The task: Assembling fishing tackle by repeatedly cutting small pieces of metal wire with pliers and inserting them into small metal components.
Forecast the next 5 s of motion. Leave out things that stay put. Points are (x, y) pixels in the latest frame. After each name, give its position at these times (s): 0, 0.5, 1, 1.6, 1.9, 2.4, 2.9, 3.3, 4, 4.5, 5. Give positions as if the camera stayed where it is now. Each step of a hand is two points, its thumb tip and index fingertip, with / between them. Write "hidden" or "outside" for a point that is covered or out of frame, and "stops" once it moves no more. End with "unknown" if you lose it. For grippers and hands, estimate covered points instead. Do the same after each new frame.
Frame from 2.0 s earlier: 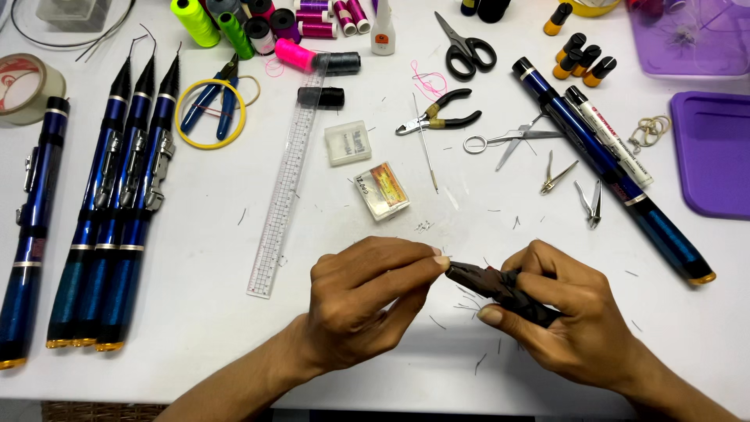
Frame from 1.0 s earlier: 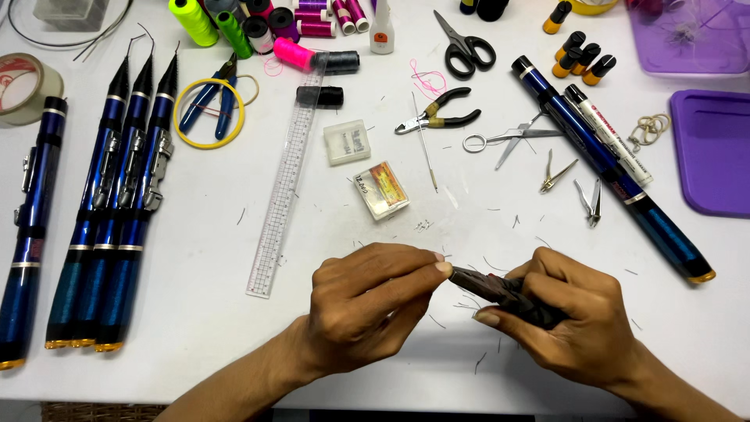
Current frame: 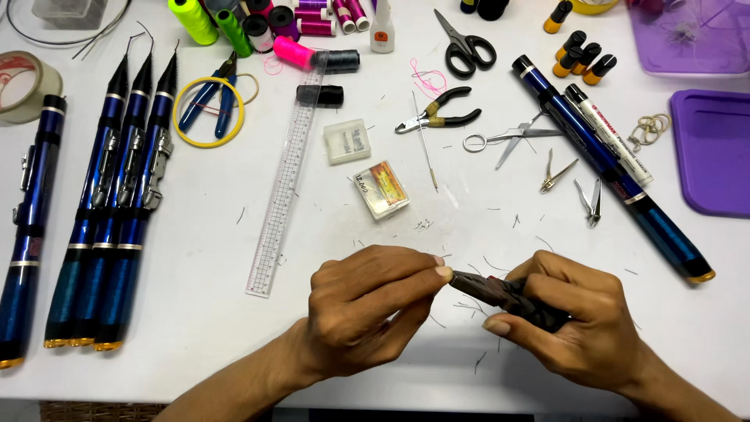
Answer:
large black-handled combination pliers: (500, 295) (500, 294) (500, 295) (500, 295) (500, 296) (499, 291) (509, 292) (502, 283) (472, 295) (441, 328) (443, 326)
black and gold spiral drill bit: hidden hidden hidden hidden hidden hidden (409, 280) (383, 297) stops
clear plastic ruler: (286, 177) (286, 177) (286, 177) (286, 177) (286, 177) (286, 177) (286, 177) (286, 177) (335, 145) (413, 225) (416, 222)
left hand: (423, 277)/(445, 275) (421, 271)/(443, 272) (423, 271)/(444, 269) (421, 271)/(446, 268) (421, 273)/(445, 270) (440, 274)/(448, 263) (429, 276)/(437, 259) (383, 203)/(373, 193) (340, 164)/(340, 127) (405, 250)/(437, 208) (419, 253)/(431, 206)
right hand: (492, 322)/(527, 324) (492, 322)/(534, 328) (492, 322)/(532, 325) (491, 320)/(529, 329) (489, 321)/(535, 317) (514, 298)/(494, 293) (526, 301)/(505, 295) (512, 295)/(500, 280) (477, 304)/(476, 287) (444, 338)/(448, 325) (444, 337)/(442, 323)

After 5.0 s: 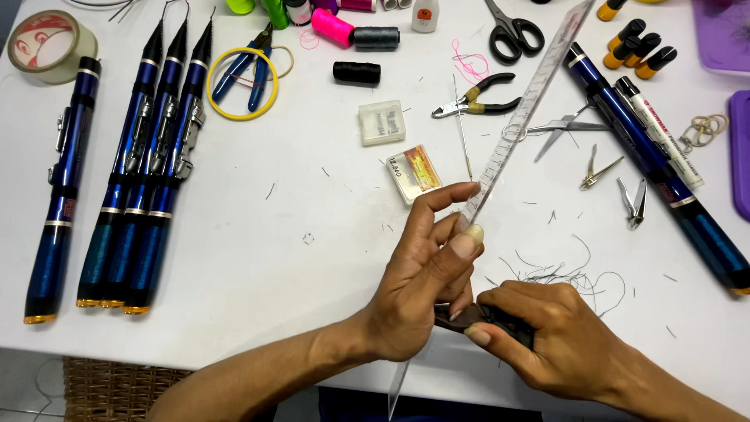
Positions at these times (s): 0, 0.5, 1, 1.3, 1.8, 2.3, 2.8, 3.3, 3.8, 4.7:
large black-handled combination pliers: (475, 318) (479, 308) (501, 279) (522, 253) (527, 264) (514, 278) (523, 277) (518, 294) (522, 303) (550, 238)
clear plastic ruler: (473, 207) (474, 183) (334, 134) (325, 149) stops
left hand: (469, 240)/(479, 193) (470, 226)/(452, 166) (348, 138)/(322, 127) (435, 178)/(426, 164) (480, 241)/(480, 216) (476, 239)/(479, 226) (470, 253)/(470, 244) (464, 281)/(472, 279) (468, 290)/(474, 288) (442, 205)/(449, 217)
right hand: (476, 329)/(473, 315) (472, 325)/(489, 297) (484, 302)/(536, 284) (506, 273)/(576, 293) (508, 280)/(571, 303) (511, 296)/(509, 333) (510, 303)/(549, 318) (509, 313)/(559, 319) (510, 325)/(561, 334) (540, 260)/(567, 286)

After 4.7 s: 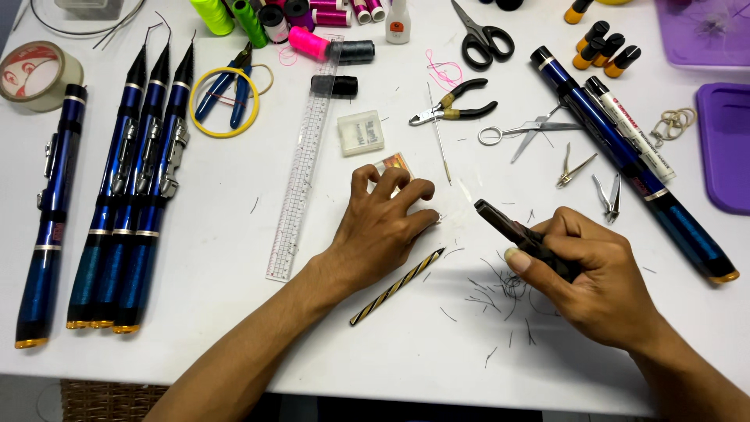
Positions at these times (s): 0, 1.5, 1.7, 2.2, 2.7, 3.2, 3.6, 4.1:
large black-handled combination pliers: (523, 237) (508, 229) (506, 230) stops
left hand: (419, 209)/(426, 221) (412, 246)/(429, 234) (415, 253)/(430, 224) (419, 252)/(439, 218) (406, 252)/(430, 224) (408, 247)/(436, 220) (398, 245)/(437, 216) (403, 249)/(425, 219)
right hand: (514, 259)/(542, 283) (501, 250)/(538, 262) stops

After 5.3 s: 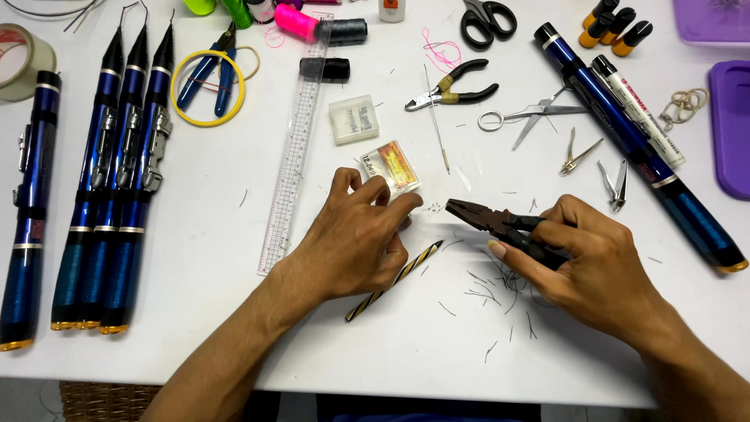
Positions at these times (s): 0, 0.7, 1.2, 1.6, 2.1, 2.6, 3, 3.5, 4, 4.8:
large black-handled combination pliers: (503, 227) (502, 229) (503, 228) (505, 229) (520, 247) (514, 255) (514, 257) (519, 260) stops
left hand: (388, 239)/(411, 206) (366, 212)/(418, 195) (364, 212)/(418, 198) (423, 201)/(428, 182) (427, 232)/(415, 226) (432, 239)/(425, 243) (430, 246)/(431, 249) (430, 252)/(435, 256) (437, 268)/(429, 268) (428, 261)/(431, 263)
right hand: (498, 252)/(538, 260) (497, 251)/(540, 261) (498, 252)/(539, 258) (501, 250)/(543, 263) (501, 256)/(552, 275) (493, 255)/(542, 269) (504, 251)/(551, 280) (514, 258)/(558, 272) (517, 244)/(565, 289) (519, 240)/(564, 285)

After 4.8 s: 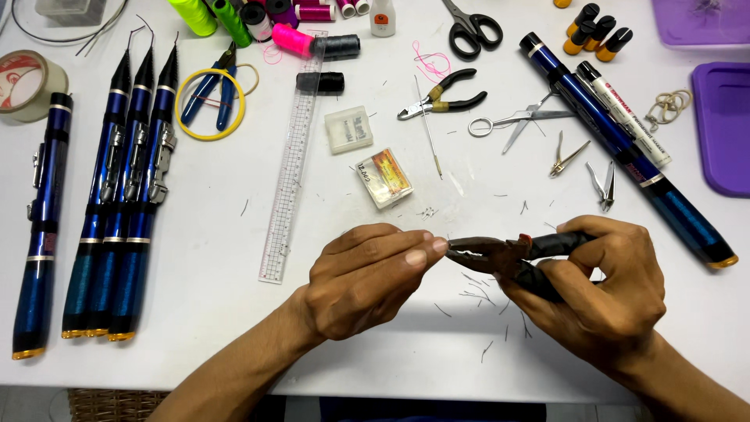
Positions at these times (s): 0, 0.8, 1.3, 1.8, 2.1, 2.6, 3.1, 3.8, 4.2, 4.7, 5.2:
large black-handled combination pliers: (510, 258) (511, 259) (515, 259) (517, 227) (517, 221) (515, 221) (512, 218) (493, 208) (485, 210) (466, 219) (439, 235)
small plastic box with orange label: (383, 178) (383, 178) (383, 178) (383, 178) (383, 178) (383, 178) (383, 178) (374, 182) (375, 181) (370, 185) (360, 188)
left hand: (418, 259)/(419, 260) (427, 257)/(423, 253) (431, 264)/(424, 259) (425, 218)/(425, 205) (400, 205)/(425, 204) (394, 205)/(421, 200) (402, 196)/(417, 193) (395, 212)/(381, 158) (392, 206)/(378, 167) (393, 200)/(379, 159) (388, 190)/(374, 162)
right hand: (508, 239)/(553, 282) (509, 264)/(554, 271) (503, 256)/(565, 281) (505, 235)/(564, 258) (508, 238)/(553, 250) (505, 240)/(547, 247) (504, 241)/(544, 239) (509, 230)/(523, 209) (504, 222)/(522, 205) (489, 227)/(503, 214) (467, 202)/(469, 198)

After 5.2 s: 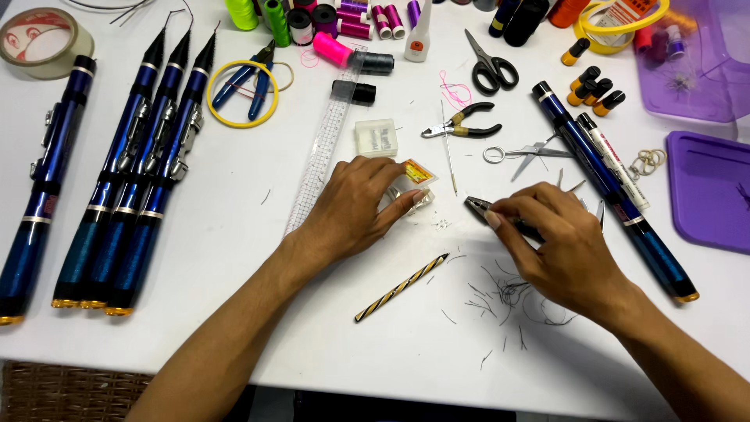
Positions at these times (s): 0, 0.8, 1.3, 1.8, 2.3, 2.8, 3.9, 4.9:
black and gold spiral drill bit: (402, 287) (402, 287) (402, 287) (402, 287) (402, 287) (402, 287) (402, 287) (450, 240)
left hand: (417, 197)/(404, 171) (407, 167)/(401, 162) (404, 161)/(399, 162) (401, 163)/(398, 161) (399, 163)/(398, 163) (400, 164)/(399, 165) (425, 222)/(418, 180) (440, 251)/(457, 232)
right hand: (494, 217)/(494, 213) (425, 196)/(413, 186) (411, 195)/(414, 190) (405, 195)/(410, 182) (412, 190)/(411, 172) (416, 191)/(414, 174) (488, 220)/(482, 207) (493, 242)/(485, 225)

